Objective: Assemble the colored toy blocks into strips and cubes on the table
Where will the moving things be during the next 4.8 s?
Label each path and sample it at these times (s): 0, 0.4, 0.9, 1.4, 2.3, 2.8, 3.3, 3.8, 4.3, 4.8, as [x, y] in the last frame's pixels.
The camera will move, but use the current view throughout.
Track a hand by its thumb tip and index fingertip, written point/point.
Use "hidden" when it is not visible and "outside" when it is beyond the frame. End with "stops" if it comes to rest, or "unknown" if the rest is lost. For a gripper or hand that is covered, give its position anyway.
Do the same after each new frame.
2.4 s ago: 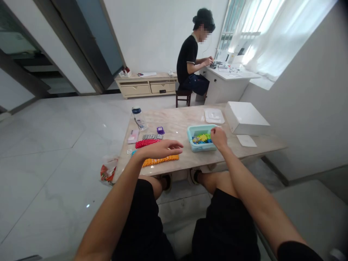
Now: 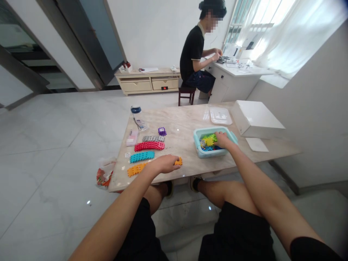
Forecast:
lime green block assembly: [213, 137] [217, 138] [215, 139] [217, 139] [214, 141] [214, 141] [213, 140] [216, 138] [227, 132] [212, 132]
left hand: [181, 167]/[179, 165] [183, 165]/[181, 163] [183, 166]/[182, 163] [181, 165]/[181, 160] [181, 169]/[179, 166] [182, 170]/[179, 167] [182, 168]/[180, 165] [184, 167]/[182, 164] [154, 134]/[153, 136] [157, 132]/[160, 135]
right hand: [214, 144]/[215, 136] [217, 142]/[218, 135] [216, 145]/[217, 136] [215, 143]/[219, 138] [210, 139]/[216, 136] unknown

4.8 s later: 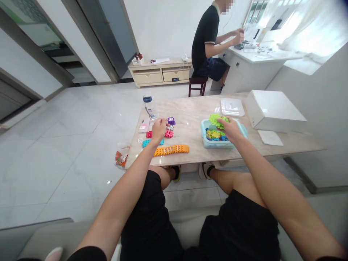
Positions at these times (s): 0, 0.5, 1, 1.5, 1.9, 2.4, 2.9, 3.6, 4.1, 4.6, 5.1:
lime green block assembly: [218, 120] [196, 125] [193, 124] [195, 121] [195, 120] [198, 119] [197, 121] [195, 122] [196, 124] [189, 126] [190, 124]
left hand: [165, 119]/[168, 122] [190, 117]/[191, 119] [189, 120]/[190, 121] [194, 121]/[193, 119] [196, 115]/[198, 117] [195, 115]/[199, 116] [195, 119]/[201, 119] [193, 120]/[196, 120] [195, 121]/[197, 122] [187, 119]/[191, 120] [188, 120]/[190, 120]
right hand: [216, 119]/[220, 118] [192, 123]/[194, 120] [194, 118]/[195, 120] [195, 117]/[197, 119] [198, 116]/[197, 116] [197, 115]/[197, 109] [199, 114]/[195, 117] [190, 120]/[192, 113] [192, 120]/[191, 117] [190, 121]/[187, 120] [186, 124]/[185, 117]

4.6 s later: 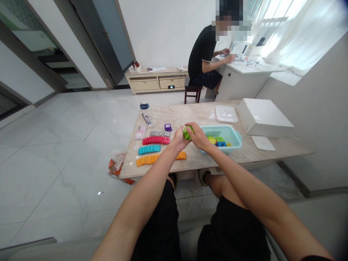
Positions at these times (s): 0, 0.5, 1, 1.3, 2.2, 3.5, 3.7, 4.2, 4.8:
right hand: [188, 128]/[185, 126] [184, 131]/[183, 124] [180, 142]/[183, 121] [181, 139]/[185, 121] [193, 124]/[188, 126] [189, 126]/[185, 125] [188, 126]/[184, 124] stops

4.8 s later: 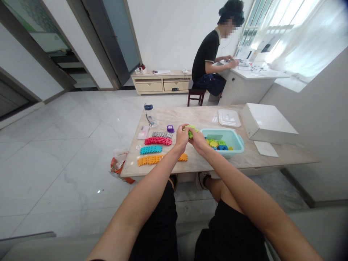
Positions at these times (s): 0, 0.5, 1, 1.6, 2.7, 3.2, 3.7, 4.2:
lime green block assembly: [190, 133] [193, 135] [197, 132] [193, 132] [191, 131] [191, 134] [194, 132] [210, 132]
left hand: [190, 128]/[188, 125] [190, 128]/[192, 126] [204, 133]/[197, 122] [201, 135]/[195, 122] [198, 138]/[192, 125] [197, 143]/[194, 126] [198, 137]/[197, 125] [217, 138]/[210, 125]
right hand: [188, 128]/[187, 130] [189, 128]/[190, 130] [196, 123]/[193, 127] [193, 126]/[190, 128] [194, 127]/[190, 126] [193, 130]/[189, 131] [196, 130]/[193, 129] [212, 130]/[211, 130]

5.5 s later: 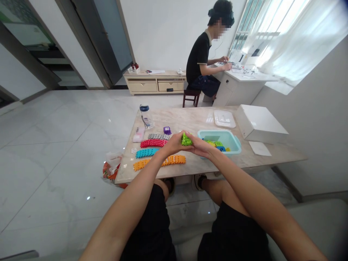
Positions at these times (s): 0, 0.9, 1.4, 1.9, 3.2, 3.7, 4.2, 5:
lime green block assembly: [186, 140] [192, 140] [192, 139] [193, 142] [178, 131] stops
left hand: [194, 148]/[191, 137] [198, 150]/[197, 135] [199, 146]/[196, 134] [198, 152]/[197, 136] [173, 160]/[173, 151] unknown
right hand: [183, 134]/[181, 136] [185, 142]/[186, 139] [193, 133]/[188, 135] [191, 142]/[190, 141] [179, 137]/[178, 131] [178, 138]/[178, 131] [179, 132]/[178, 124] [220, 140]/[217, 139]

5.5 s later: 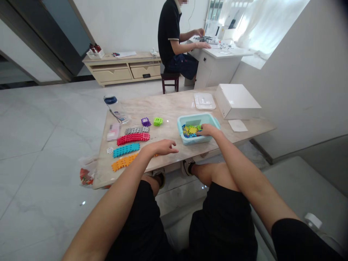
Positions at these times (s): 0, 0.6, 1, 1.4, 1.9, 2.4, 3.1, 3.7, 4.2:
blue block assembly: [200, 133] [179, 123] [155, 130] [160, 130] [165, 132] stops
left hand: [179, 152]/[177, 147] [170, 125]/[171, 131] [165, 119]/[167, 126] [168, 121]/[167, 126] [174, 126]/[170, 128] [174, 129]/[169, 131] [176, 129]/[169, 129] [177, 129]/[170, 130] [170, 124]/[169, 131]
right hand: [198, 134]/[201, 130] [187, 125]/[190, 114] [167, 133]/[167, 123] [169, 132]/[168, 129] [170, 133]/[169, 133] [170, 135]/[170, 137] [172, 137]/[171, 136] [175, 138]/[172, 137] [175, 136]/[171, 133]

